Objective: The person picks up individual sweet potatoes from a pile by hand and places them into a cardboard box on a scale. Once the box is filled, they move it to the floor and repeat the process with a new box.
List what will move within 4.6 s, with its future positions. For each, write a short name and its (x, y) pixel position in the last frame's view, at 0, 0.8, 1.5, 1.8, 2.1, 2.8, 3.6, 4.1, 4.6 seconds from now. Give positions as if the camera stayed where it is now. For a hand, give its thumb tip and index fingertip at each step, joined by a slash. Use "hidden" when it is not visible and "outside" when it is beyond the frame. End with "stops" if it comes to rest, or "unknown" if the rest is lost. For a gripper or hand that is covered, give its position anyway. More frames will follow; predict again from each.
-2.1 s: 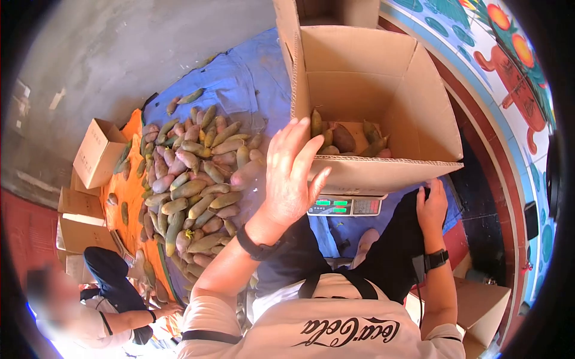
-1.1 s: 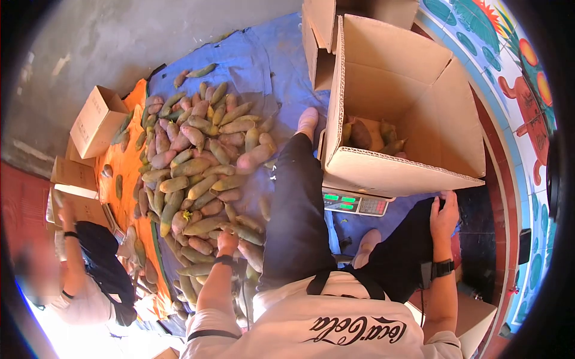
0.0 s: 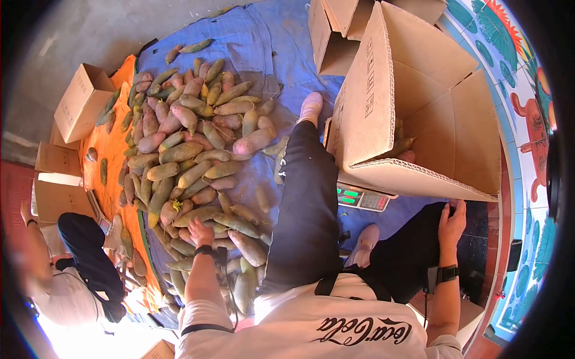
long green sweet potato: (198, 215) (204, 213) (210, 200) (227, 129) (291, 69) (395, 133) stops
left hand: (210, 228)/(197, 218) (196, 232)/(184, 222) (206, 210)/(210, 216) (227, 178)/(233, 175) (320, 143)/(302, 110) (277, 154)/(274, 139) (226, 234)/(223, 236) (240, 242)/(235, 237) (240, 243)/(237, 238)

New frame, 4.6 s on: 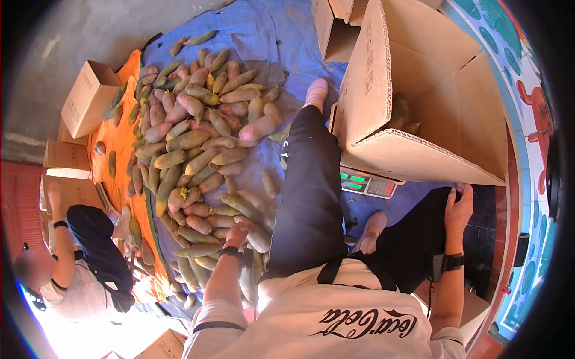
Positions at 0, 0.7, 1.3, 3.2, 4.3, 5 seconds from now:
plump pinkish-brown sweet potato: (254, 234) (254, 234) (254, 234) (254, 234) hidden (431, 119)
left hand: (247, 229)/(244, 225) (216, 234)/(204, 227) (207, 225)/(194, 215) (228, 233)/(214, 223) (246, 214)/(229, 204) (374, 126)/(337, 64)

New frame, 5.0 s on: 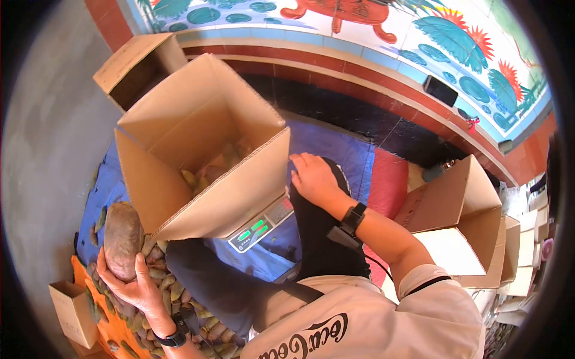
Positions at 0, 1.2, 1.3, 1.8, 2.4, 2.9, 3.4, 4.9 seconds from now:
left hand: (133, 252)/(102, 249) (165, 250)/(139, 235) (173, 252)/(148, 239) (181, 255)/(155, 242) (170, 267)/(145, 260) (166, 270)/(142, 263) (167, 267)/(144, 258) (177, 256)/(158, 248)
right hand: (296, 173)/(295, 158) (295, 175)/(293, 160) (295, 175)/(293, 160) (294, 175)/(292, 159) (308, 173)/(307, 157) (301, 172)/(300, 159) (299, 170)/(297, 155) (296, 170)/(291, 157)

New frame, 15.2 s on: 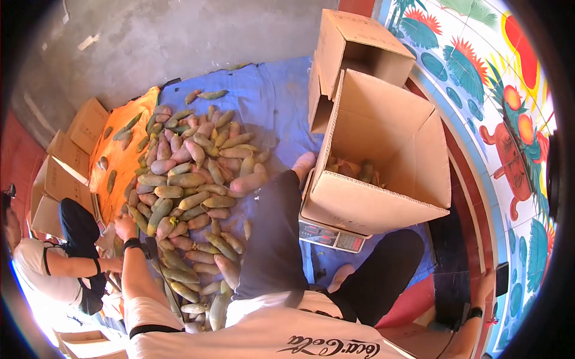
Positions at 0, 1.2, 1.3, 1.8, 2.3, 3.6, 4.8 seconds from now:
left hand: (125, 212)/(122, 217) (246, 155)/(237, 145) (258, 163)/(247, 150) (291, 181)/(281, 167) (307, 176)/(297, 159) (294, 182)/(286, 161) (296, 184)/(286, 163)
right hand: (486, 271)/(488, 268) (462, 248)/(463, 245) (449, 262)/(448, 261) (398, 324)/(398, 325) (394, 334)/(396, 333) (418, 245)/(422, 238) (417, 249)/(424, 239)

